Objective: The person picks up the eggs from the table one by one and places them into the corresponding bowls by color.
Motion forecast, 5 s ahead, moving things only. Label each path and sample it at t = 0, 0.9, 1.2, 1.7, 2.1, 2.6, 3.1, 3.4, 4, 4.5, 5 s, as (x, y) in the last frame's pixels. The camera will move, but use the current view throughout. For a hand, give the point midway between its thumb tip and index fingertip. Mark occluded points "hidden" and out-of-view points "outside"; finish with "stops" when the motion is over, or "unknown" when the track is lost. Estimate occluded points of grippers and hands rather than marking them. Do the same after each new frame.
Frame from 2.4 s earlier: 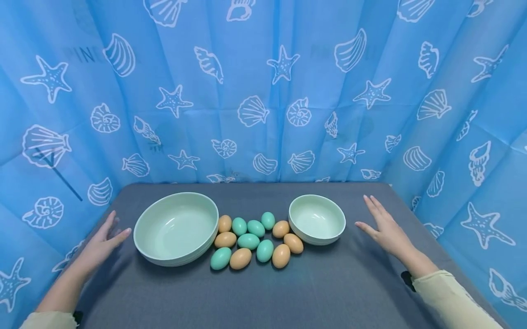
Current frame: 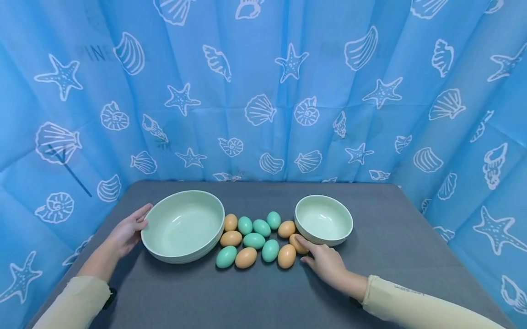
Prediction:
brown egg: (299, 243) (299, 244) (300, 245) (300, 245) (301, 241) (299, 233) (288, 224) (281, 219) (262, 211) (246, 206) (238, 206)
right hand: (303, 248) (301, 247) (301, 248) (302, 248) (304, 242) (303, 232) (293, 223) (286, 217) (268, 208) (253, 204) (244, 202)

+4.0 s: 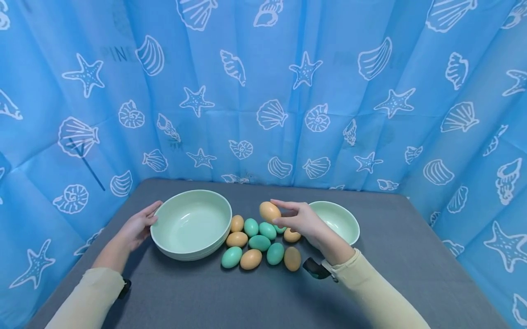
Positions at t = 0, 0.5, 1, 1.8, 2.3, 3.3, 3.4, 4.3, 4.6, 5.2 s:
brown egg: (270, 213) (254, 206) (245, 206) (224, 202) (205, 201) (186, 221) (186, 224) (195, 230) (196, 231) (199, 239)
right hand: (276, 211) (262, 205) (253, 203) (230, 200) (210, 202) (191, 224) (191, 227) (196, 232) (198, 232) (205, 225)

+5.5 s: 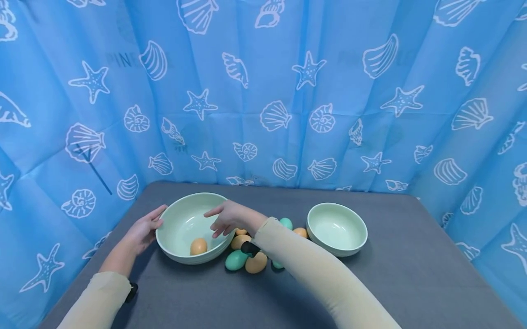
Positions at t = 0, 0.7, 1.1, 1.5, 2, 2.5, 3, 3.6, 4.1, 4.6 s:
right hand: (213, 223) (241, 214) (261, 212) (282, 218) (294, 230) (299, 250) (300, 262) stops

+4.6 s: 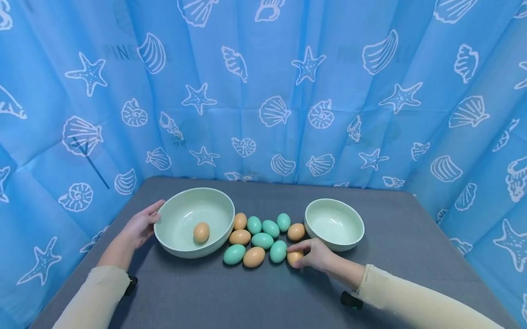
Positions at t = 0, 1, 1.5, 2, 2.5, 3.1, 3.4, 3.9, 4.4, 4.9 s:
brown egg: (296, 258) (294, 248) (288, 241) (280, 232) (271, 228) (252, 219) (240, 217) (222, 216) (210, 210) (205, 209)
right hand: (295, 259) (294, 247) (288, 238) (280, 228) (271, 224) (253, 216) (241, 214) (222, 212) (211, 207) (204, 208)

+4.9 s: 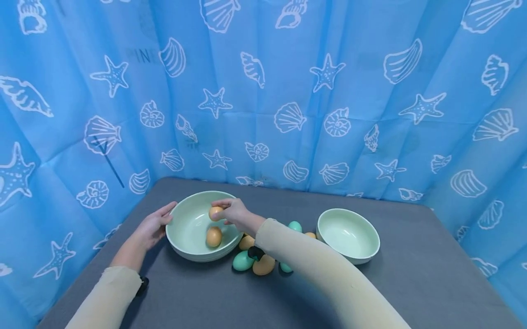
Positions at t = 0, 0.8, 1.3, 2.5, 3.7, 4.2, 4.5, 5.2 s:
right hand: (216, 211) (216, 221) (218, 220) (249, 209) (295, 222) (303, 231) (304, 233) (306, 237)

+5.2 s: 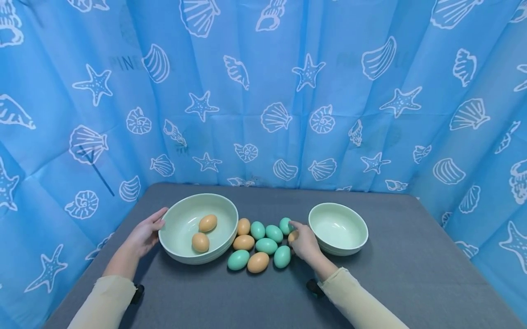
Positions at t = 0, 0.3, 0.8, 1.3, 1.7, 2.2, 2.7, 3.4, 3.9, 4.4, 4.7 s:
brown egg: (295, 238) (294, 233) (291, 222) (281, 219) (270, 215) (258, 210) (240, 209) (222, 218) (217, 222) (216, 230) (216, 236)
right hand: (297, 232) (296, 228) (290, 217) (283, 213) (273, 209) (260, 204) (242, 203) (223, 214) (218, 221) (215, 231) (217, 239)

